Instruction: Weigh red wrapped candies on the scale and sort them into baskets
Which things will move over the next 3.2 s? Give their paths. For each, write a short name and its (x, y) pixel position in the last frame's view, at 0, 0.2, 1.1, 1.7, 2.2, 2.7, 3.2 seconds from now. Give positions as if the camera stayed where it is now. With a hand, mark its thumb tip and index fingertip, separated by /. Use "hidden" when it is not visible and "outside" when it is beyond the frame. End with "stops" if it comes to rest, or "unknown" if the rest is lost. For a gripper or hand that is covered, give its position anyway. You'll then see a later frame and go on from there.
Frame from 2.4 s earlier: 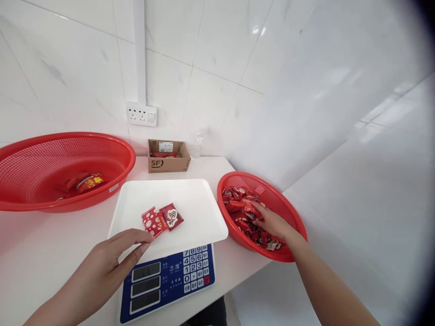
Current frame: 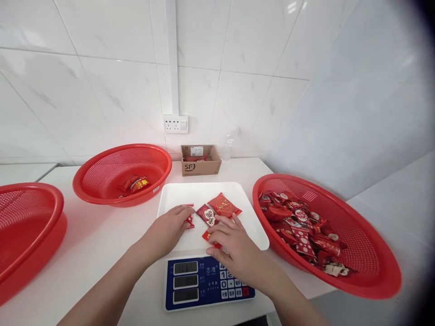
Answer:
dark red candy with white label: (207, 216) (209, 216) (211, 226) (211, 228) (208, 227) (208, 229) (209, 230)
large red and gold candy packet: (224, 206) (222, 206) (217, 203) (217, 203) (217, 203) (217, 203) (212, 199)
small red candy with yellow lettering: (211, 238) (218, 239) (217, 240) (217, 242) (220, 232) (221, 231) (214, 219)
left hand: (186, 221)/(195, 211) (200, 229)/(206, 210) (209, 248)/(212, 223) (204, 245)/(210, 231) (203, 244)/(210, 229) (203, 247)/(211, 235) (214, 240)/(215, 209)
right hand: (207, 248)/(205, 248) (223, 230)/(221, 212) (218, 243)/(207, 227) (221, 241)/(219, 236) (230, 229)/(226, 224) (225, 233)/(220, 233) (220, 220)/(212, 208)

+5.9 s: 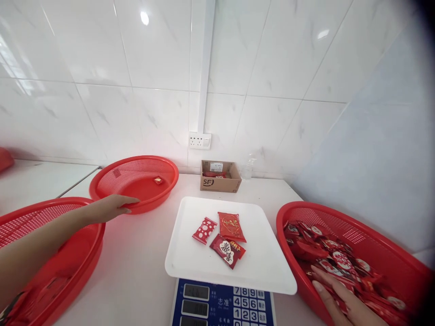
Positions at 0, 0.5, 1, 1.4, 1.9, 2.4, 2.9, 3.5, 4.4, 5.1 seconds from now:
red polka-dot candy: (205, 230) (205, 230) (205, 230) (205, 230) (209, 232) (209, 225) hidden hidden (175, 176) (159, 194)
red plastic basket: (135, 184) (152, 183) stops
left hand: (134, 204)/(139, 200) (112, 216)/(124, 193) (122, 207)/(126, 197) (131, 207)/(130, 198) (211, 245)/(217, 228) (224, 265)/(230, 252) (220, 262)/(230, 240) (235, 243)/(234, 219) (180, 179)/(175, 173) (219, 257)/(217, 250)

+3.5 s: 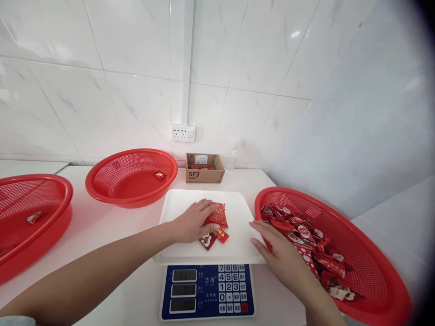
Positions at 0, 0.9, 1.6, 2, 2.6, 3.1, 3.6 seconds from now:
red polka-dot candy: hidden (158, 169) (139, 188) stops
dark red candy with white label: (207, 240) (207, 240) (208, 238) (223, 210) (224, 200) (223, 232) (168, 170)
large red and gold candy packet: (217, 215) (217, 213) (217, 213) (220, 219) (212, 220) (199, 254) (158, 189)
left hand: (219, 227)/(218, 206) (164, 172)/(159, 166) (204, 241)/(202, 235) (227, 219)/(223, 205) (230, 210)/(223, 202) (231, 246)/(222, 229) (176, 172)/(170, 172)
right hand: (254, 237)/(249, 224) (273, 245)/(269, 235) stops

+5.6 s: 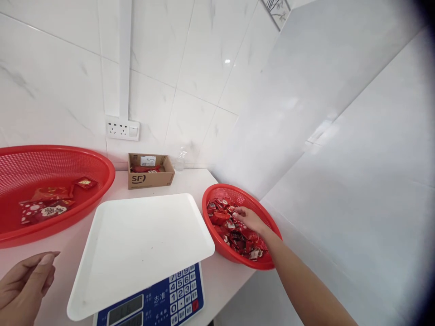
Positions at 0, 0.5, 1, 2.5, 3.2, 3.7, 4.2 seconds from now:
red and black candy: hidden hidden (206, 215) (146, 242) (136, 241) (142, 255) (137, 252)
red candy with round white logo: hidden hidden (209, 197) (202, 244) (201, 245) (198, 247) (187, 262)

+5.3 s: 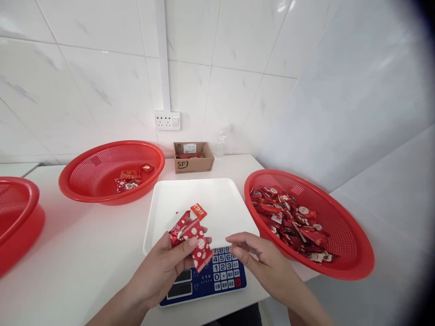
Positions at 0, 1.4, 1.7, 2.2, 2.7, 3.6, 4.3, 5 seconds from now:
small orange-red candy with yellow lettering: (198, 212) (198, 212) (198, 212) (198, 212) (198, 212) (198, 212) (196, 191) hidden
red and black candy: (185, 219) (185, 219) (185, 219) (182, 221) (199, 212) (195, 209) hidden hidden
red polka-dot candy: (200, 249) (220, 225) (207, 227) (217, 204) stops
red candy with round white logo: (180, 234) (161, 232) (162, 238) (161, 238) (188, 253) (215, 212) (199, 222) (201, 205)
left hand: (197, 235)/(198, 225) (165, 227)/(175, 230) (160, 226)/(170, 237) (159, 229)/(169, 234) (195, 258)/(195, 248) (196, 212)/(201, 209) (195, 201)/(200, 198) (205, 211)/(203, 190)
right hand: (235, 245)/(227, 242) (224, 228)/(224, 206) (212, 234)/(204, 221) (182, 248)/(175, 231) (197, 251)/(191, 234) (217, 229)/(212, 210) (201, 235)/(194, 213) (220, 208)/(218, 201)

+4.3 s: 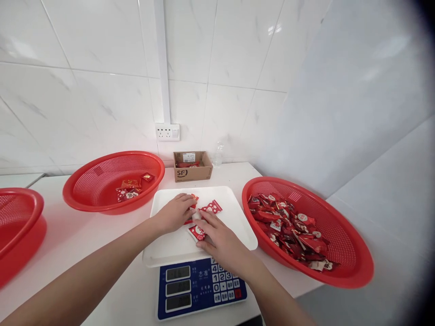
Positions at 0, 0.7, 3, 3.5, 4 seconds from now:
red candy with round white logo: (198, 231) (200, 213) (198, 221) stops
left hand: (194, 209)/(199, 206) (203, 219)/(202, 198) unknown
right hand: (200, 243)/(193, 221) (218, 216)/(216, 209) (291, 209)/(280, 208) (273, 206)/(274, 202) (272, 194)/(270, 193)

